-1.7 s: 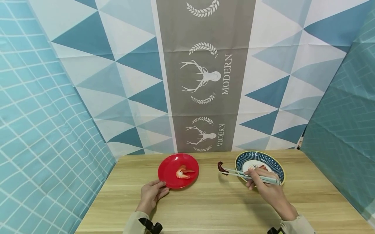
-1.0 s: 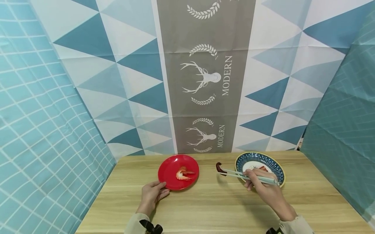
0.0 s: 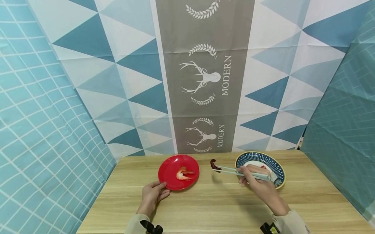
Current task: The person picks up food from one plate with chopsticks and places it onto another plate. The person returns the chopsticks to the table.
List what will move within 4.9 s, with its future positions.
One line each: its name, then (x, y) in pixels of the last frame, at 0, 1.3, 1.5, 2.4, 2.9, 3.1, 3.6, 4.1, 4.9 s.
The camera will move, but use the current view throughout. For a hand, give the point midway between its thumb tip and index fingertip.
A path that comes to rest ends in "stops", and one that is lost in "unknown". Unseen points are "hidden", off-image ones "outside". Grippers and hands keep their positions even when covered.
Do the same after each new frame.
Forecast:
pale green chopsticks: (243, 174) (239, 170) (239, 170) (233, 169) (231, 169) (230, 170) (227, 170) (225, 170) (211, 176)
dark red octopus tentacle: (214, 166) (211, 164) (210, 164) (205, 165) (203, 165) (202, 165) (201, 167) (199, 167) (188, 173)
right hand: (238, 172) (235, 169) (234, 169) (227, 168) (224, 169) (224, 169) (221, 169) (218, 169) (204, 176)

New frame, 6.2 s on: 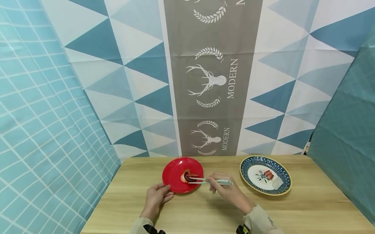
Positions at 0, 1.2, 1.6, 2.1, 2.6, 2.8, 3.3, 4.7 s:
pale green chopsticks: (210, 181) (207, 185) (209, 185) (216, 185) (220, 184) (220, 184) (226, 184) (273, 176)
right hand: (204, 184) (200, 189) (204, 187) (211, 185) (215, 186) (215, 186) (220, 184) (269, 173)

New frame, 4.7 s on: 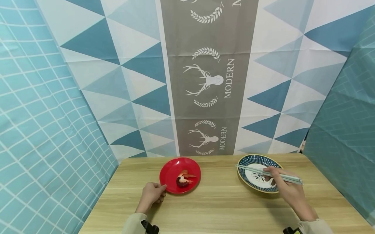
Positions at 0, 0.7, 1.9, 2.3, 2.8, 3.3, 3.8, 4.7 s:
pale green chopsticks: (270, 174) (282, 179) (309, 186) (312, 186) (310, 189) (310, 189) (312, 190) (309, 187)
right hand: (266, 172) (282, 174) (305, 181) (310, 181) (306, 184) stops

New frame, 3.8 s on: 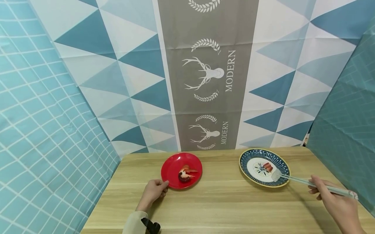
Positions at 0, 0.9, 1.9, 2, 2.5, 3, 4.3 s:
pale green chopsticks: (315, 185) (313, 183) (305, 182) (303, 181) (301, 182) (295, 180) (296, 177)
white squid slice: (276, 175) (276, 172) (277, 171) (277, 171) (276, 170) (275, 167) (271, 166)
right hand: (311, 181) (310, 178) (298, 178) (298, 179) (294, 180) (288, 179) (294, 174)

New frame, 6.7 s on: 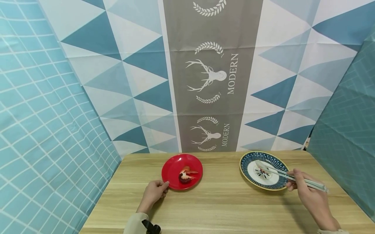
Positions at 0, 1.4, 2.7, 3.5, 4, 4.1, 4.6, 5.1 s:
pale green chopsticks: (293, 179) (281, 177) (273, 175) (269, 173) (265, 173) (265, 173) (259, 171) (252, 171)
white squid slice: (262, 166) (253, 166) (245, 165) (241, 163) (237, 163) (236, 162) (229, 162) (223, 161)
right hand: (290, 173) (279, 172) (271, 172) (266, 169) (263, 168) (262, 168) (256, 168) (250, 166)

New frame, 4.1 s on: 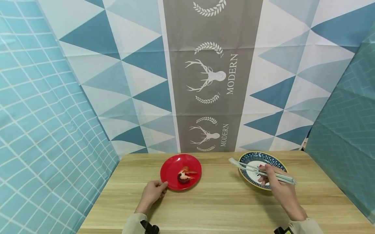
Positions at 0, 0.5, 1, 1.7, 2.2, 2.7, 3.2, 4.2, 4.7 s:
pale green chopsticks: (264, 173) (258, 172) (251, 171) (244, 171) (237, 171) (232, 171) (227, 171) (217, 173) (213, 173)
white squid slice: (235, 162) (228, 162) (222, 161) (217, 163) (211, 164) (205, 165) (201, 166) (196, 169) (195, 168)
right hand: (261, 168) (255, 168) (249, 166) (241, 167) (234, 168) (228, 169) (223, 169) (212, 173) (207, 176)

